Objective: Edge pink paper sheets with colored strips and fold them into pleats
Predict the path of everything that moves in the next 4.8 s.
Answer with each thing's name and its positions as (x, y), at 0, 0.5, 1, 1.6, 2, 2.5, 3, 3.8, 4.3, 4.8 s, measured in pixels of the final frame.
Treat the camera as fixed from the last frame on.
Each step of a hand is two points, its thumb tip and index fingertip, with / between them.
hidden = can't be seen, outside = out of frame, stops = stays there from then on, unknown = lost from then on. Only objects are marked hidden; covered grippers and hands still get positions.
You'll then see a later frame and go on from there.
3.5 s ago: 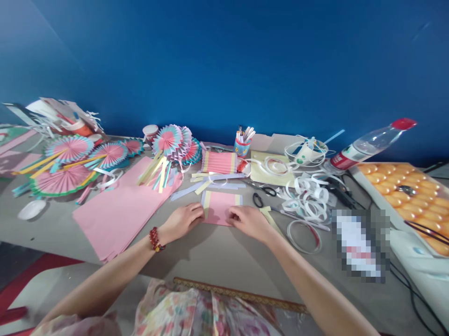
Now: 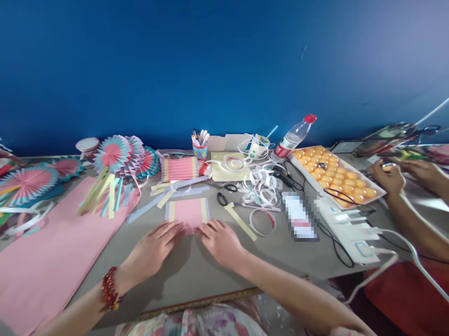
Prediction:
pink paper sheet edged with yellow and blue strips: (188, 215) (187, 215) (187, 217) (187, 218) (187, 217) (186, 219) (197, 224) (194, 219) (186, 216) (188, 226)
left hand: (173, 245)/(189, 233) (182, 268)/(188, 234) (176, 266)/(180, 236) (171, 267)/(172, 236) (171, 266)/(169, 235) (158, 260)/(158, 239) (177, 241)/(188, 229) (179, 235)/(189, 227) (175, 231)/(183, 226) (171, 246)/(176, 246)
right hand: (203, 240)/(196, 232) (201, 247)/(196, 230) (202, 254)/(198, 232) (209, 252)/(202, 231) (212, 246)/(203, 231) (203, 234)/(201, 234) (188, 246)/(186, 241) (191, 243)/(190, 228) (201, 229)/(195, 225) (210, 242)/(204, 239)

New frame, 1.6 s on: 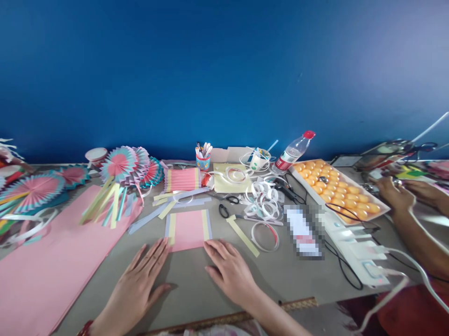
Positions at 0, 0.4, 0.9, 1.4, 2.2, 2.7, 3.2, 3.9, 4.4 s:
pink paper sheet edged with yellow and blue strips: (189, 230) (189, 229) (188, 231) (199, 237) (196, 231) (189, 229) (189, 238) (190, 235) (190, 233)
left hand: (171, 282)/(173, 248) (170, 281)/(170, 247) (158, 274)/(159, 251) (179, 254)/(190, 242) (181, 247)/(191, 239) (177, 244)/(185, 238) (172, 260)/(176, 259) (173, 249)/(173, 252) (172, 244)/(169, 249)
right hand: (210, 267)/(203, 244) (214, 260)/(204, 244) (205, 247)/(202, 247) (189, 260)/(188, 255) (193, 257)/(192, 241) (203, 242)/(198, 238) (211, 256)/(205, 253) (199, 247)/(199, 249) (197, 243)/(198, 245)

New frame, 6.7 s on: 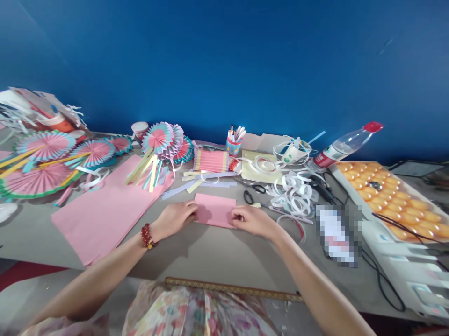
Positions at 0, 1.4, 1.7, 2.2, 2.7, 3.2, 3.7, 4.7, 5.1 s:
left hand: (197, 215)/(193, 217) (198, 215)/(194, 217) (196, 214)/(193, 217) (196, 221)/(209, 219) (197, 224)/(214, 223) (205, 264)/(216, 228) (202, 261)/(213, 227) (191, 256)/(200, 226) (183, 234)/(189, 215)
right hand: (234, 221)/(235, 224) (231, 221)/(234, 223) (231, 221)/(234, 223) (229, 229)/(221, 225) (229, 235)/(220, 225) (223, 244)/(219, 224) (227, 246)/(223, 226) (234, 242)/(227, 227) (229, 228)/(225, 229)

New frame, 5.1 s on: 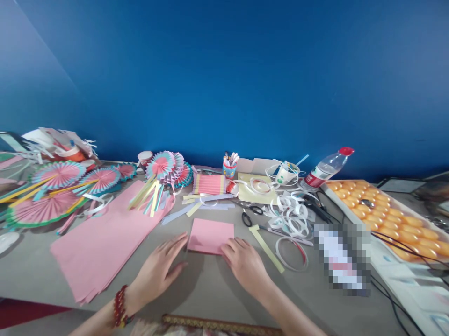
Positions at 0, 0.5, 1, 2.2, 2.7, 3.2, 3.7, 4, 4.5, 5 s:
pink paper sheet edged with yellow and blue strips: (211, 237) (224, 244) (218, 233) (212, 236) (211, 234) stops
left hand: (182, 261)/(189, 240) (211, 256)/(216, 242) (205, 241)/(213, 237) (197, 246)/(198, 250) (196, 237)/(195, 242) stops
right hand: (228, 252)/(224, 254) (213, 259)/(209, 251) (225, 250)/(218, 237) (229, 249)/(229, 253) (224, 240)/(223, 244) (223, 237)/(223, 240) (223, 237)/(224, 239) (224, 237)/(224, 239) (226, 238)/(227, 240) (229, 238)/(231, 239)

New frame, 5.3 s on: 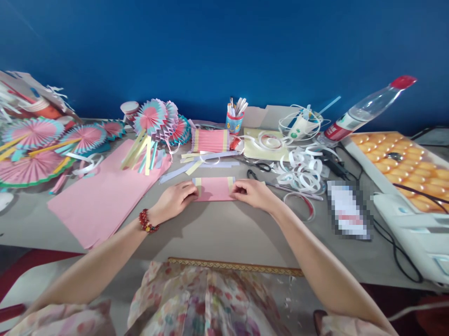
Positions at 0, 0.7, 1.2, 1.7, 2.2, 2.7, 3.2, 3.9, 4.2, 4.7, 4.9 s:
left hand: (196, 195)/(196, 198) (197, 194)/(196, 199) (194, 194)/(198, 198) (192, 197)/(210, 198) (193, 200)/(212, 200) (208, 231)/(212, 202) (200, 236)/(207, 201) (193, 229)/(199, 201) (187, 216)/(188, 192) (206, 209)/(211, 201) (201, 200)/(211, 191)
right hand: (233, 195)/(235, 196) (232, 196)/(235, 197) (232, 196)/(233, 197) (233, 196)/(229, 196) (230, 203)/(221, 200) (229, 215)/(225, 200) (232, 224)/(227, 200) (234, 219)/(228, 201) (234, 203)/(227, 201) (205, 217)/(205, 206) (213, 216)/(213, 211)

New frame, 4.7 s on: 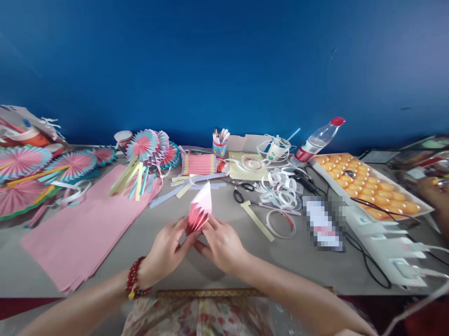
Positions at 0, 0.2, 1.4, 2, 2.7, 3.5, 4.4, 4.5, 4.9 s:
pink paper sheet edged with yellow and blue strips: (200, 209) (206, 213) stops
left hand: (196, 232)/(201, 224) (191, 224)/(200, 214) (186, 229)/(188, 230) (189, 222)/(190, 223) (189, 216)/(187, 218) (188, 217)/(185, 221) (188, 218)/(190, 222) stops
right hand: (196, 240)/(195, 229) (203, 239)/(203, 234) (222, 232)/(217, 230) (216, 224)/(216, 227) (216, 219)/(216, 219) (215, 219)/(215, 219) (222, 217)/(222, 219) stops

